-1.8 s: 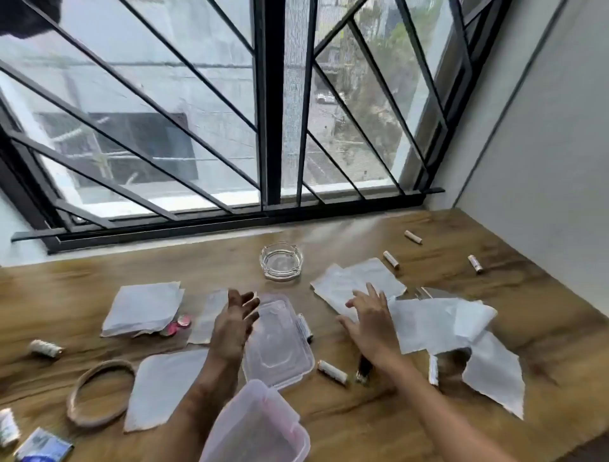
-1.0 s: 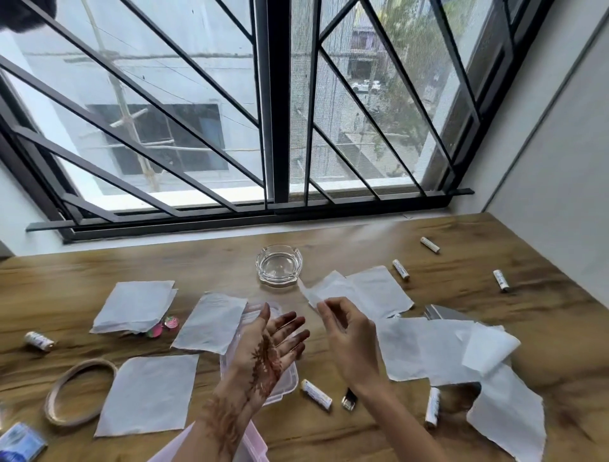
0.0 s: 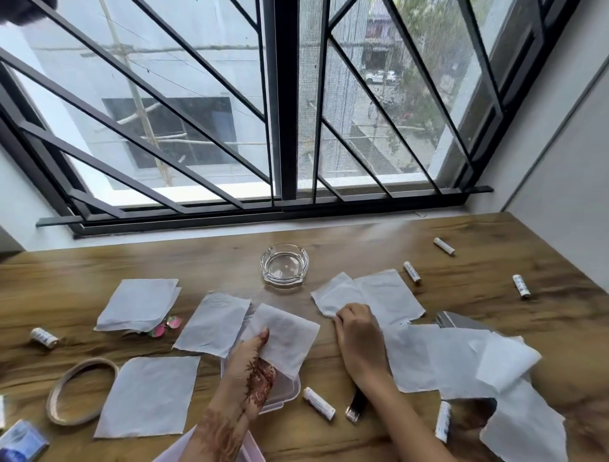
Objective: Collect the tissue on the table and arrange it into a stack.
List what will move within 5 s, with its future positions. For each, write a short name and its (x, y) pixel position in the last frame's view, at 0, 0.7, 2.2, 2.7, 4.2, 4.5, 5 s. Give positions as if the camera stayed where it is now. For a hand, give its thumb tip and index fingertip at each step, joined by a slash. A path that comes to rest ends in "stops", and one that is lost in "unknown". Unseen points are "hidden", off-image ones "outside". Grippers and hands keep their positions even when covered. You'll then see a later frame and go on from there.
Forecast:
stack of white tissues: (282, 338) (276, 326) (302, 346) (320, 365) (342, 375) (342, 377) (351, 376)
white tissue sheet: (338, 294) (295, 316) hidden hidden hidden hidden hidden
white tissue sheet: (390, 296) (390, 296) (331, 352) hidden hidden hidden hidden
white tissue sheet: (505, 362) (505, 362) (505, 362) (505, 362) (509, 363) (510, 360) (456, 334)
left hand: (273, 329)/(284, 326) (261, 302)/(290, 315) (293, 320)/(325, 339) (307, 350)/(314, 340) (328, 358)/(333, 350) (327, 358)/(333, 352) (334, 355)/(342, 346)
right hand: (334, 331)/(336, 329) (278, 331)/(278, 335) (305, 374)/(297, 363) (397, 379)/(400, 357) (476, 385)/(505, 369) (493, 385)/(493, 374) (467, 345)/(466, 327)

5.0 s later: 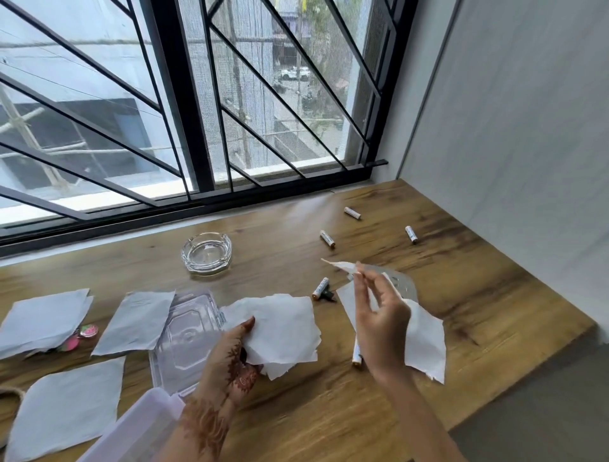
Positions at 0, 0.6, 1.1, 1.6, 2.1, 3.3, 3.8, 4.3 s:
stack of white tissues: (276, 331) (275, 312) (274, 327) (284, 331) (290, 332) (290, 330) (289, 328) (255, 310)
white tissue sheet: (348, 270) (288, 307) hidden hidden hidden hidden hidden hidden
white tissue sheet: (423, 341) (423, 341) (427, 339) (435, 344) (394, 293) hidden hidden hidden
white tissue sheet: (350, 301) (350, 301) (350, 301) (350, 301) (350, 301) (377, 303) (396, 299) (267, 297)
left hand: (259, 316)/(266, 308) (264, 307)/(282, 308) (258, 312)/(271, 306) (268, 317)/(278, 311) (277, 318)/(287, 312) (275, 313)/(288, 305) (273, 312)/(287, 302) (248, 301)/(275, 300)
right hand: (357, 276)/(356, 263) (261, 318)/(253, 310) (384, 297)/(397, 290) (403, 329)/(408, 302) (364, 285)/(362, 260) (405, 309)/(414, 306) (414, 289)/(418, 285) (242, 293)/(248, 308)

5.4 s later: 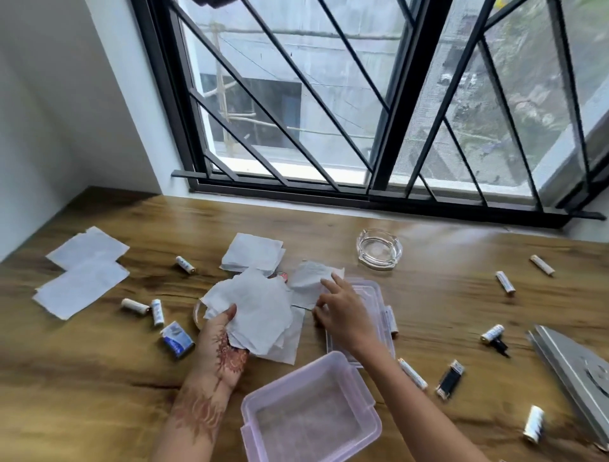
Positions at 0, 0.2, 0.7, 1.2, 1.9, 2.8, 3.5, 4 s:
stack of white tissues: (253, 310) (244, 314) (236, 313) (235, 315) (198, 313) (192, 297) (192, 290) (193, 302)
white tissue sheet: (312, 283) (309, 281) (308, 280) (297, 265) (209, 333) hidden hidden hidden
white tissue sheet: (287, 341) (287, 341) (287, 341) (287, 341) (287, 341) (257, 306) (184, 286) hidden
left hand: (243, 300)/(253, 293) (233, 301)/(248, 297) (224, 303)/(239, 301) (224, 303)/(236, 301) (204, 305)/(224, 304) (177, 283)/(191, 275) (171, 275)/(205, 282) (181, 289)/(188, 292)
right hand: (318, 304)/(319, 304) (319, 279)/(321, 281) (317, 301)/(310, 289) (309, 271)/(309, 272) (193, 304)/(201, 305) (285, 286)/(287, 290) (174, 311)/(181, 303) (271, 246)/(283, 248)

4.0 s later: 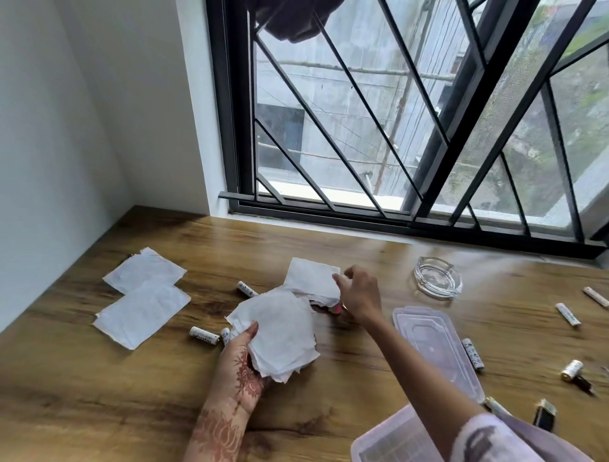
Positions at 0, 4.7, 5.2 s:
stack of white tissues: (278, 333) (91, 400) (187, 365)
left hand: (263, 319)/(273, 322) (80, 389)/(113, 367) unknown
right hand: (337, 273)/(346, 275) (112, 361)/(114, 357) (177, 393)/(180, 384)

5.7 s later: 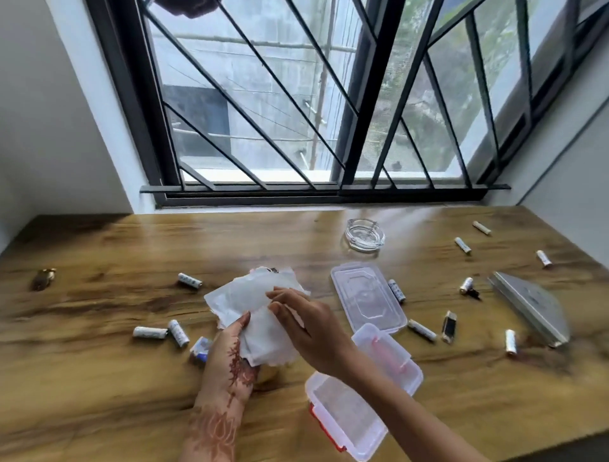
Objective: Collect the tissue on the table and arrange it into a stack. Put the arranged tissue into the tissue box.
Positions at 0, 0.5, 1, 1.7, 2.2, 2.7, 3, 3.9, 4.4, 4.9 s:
stack of white tissues: (257, 312) (371, 290) (448, 289) (472, 280) (462, 284) (490, 280) (514, 276) (574, 237) (548, 251) (556, 250)
metal smiley tissue holder: (533, 305) (533, 305) (536, 300) (532, 294) (530, 282) (558, 271) (576, 271) (604, 287) hidden hidden
left hand: (256, 305)/(264, 306) (355, 286)/(377, 278) (432, 283)/(451, 276) (453, 278)/(484, 273) (454, 275)/(455, 276) (489, 272)/(483, 271) (510, 267)/(510, 266) (556, 235)/(555, 233) (525, 252)/(575, 247) (544, 246)/(556, 242)
right hand: (275, 303)/(268, 299) (410, 276)/(399, 273) (543, 305)/(566, 305) (540, 297)/(563, 308) (526, 296)/(545, 298) (553, 260)/(550, 258) (542, 260)/(524, 256) (583, 260)/(596, 256) (553, 285)/(569, 268) (566, 280)/(581, 268)

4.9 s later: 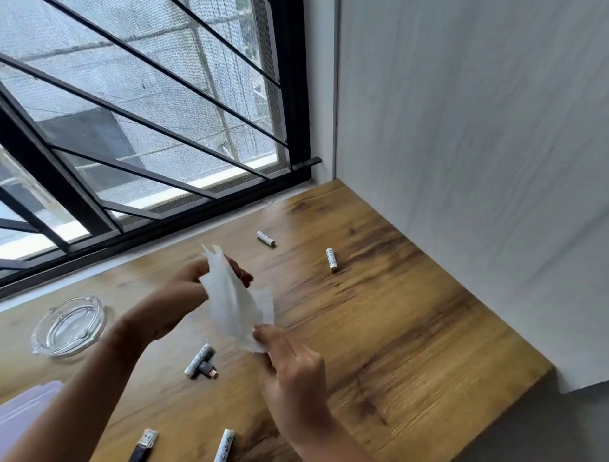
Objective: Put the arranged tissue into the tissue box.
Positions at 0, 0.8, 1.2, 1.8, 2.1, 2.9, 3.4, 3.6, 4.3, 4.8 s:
stack of white tissues: (233, 303) (254, 324) (253, 327) (255, 322) (270, 272) (345, 161) (348, 162) (346, 164) (343, 168) (343, 168)
metal smiley tissue holder: hidden (268, 333) (269, 344) (274, 344) (290, 294) (343, 181) (343, 182) (342, 184) (345, 192) (345, 192)
left hand: (223, 300)/(245, 283) (239, 303)/(256, 297) (241, 311)/(254, 282) (262, 360)/(266, 328) (278, 311)/(283, 279) (359, 199)/(366, 178) (354, 203)/(362, 181) (356, 205)/(362, 182) (323, 250)/(312, 226) outside
right hand: (252, 347)/(252, 330) (262, 363)/(258, 356) (253, 361)/(265, 343) (259, 364)/(270, 329) (280, 317)/(285, 288) (353, 202)/(349, 188) (352, 202)/(353, 191) (352, 199)/(354, 192) (329, 228)/(343, 201) outside/(281, 444)

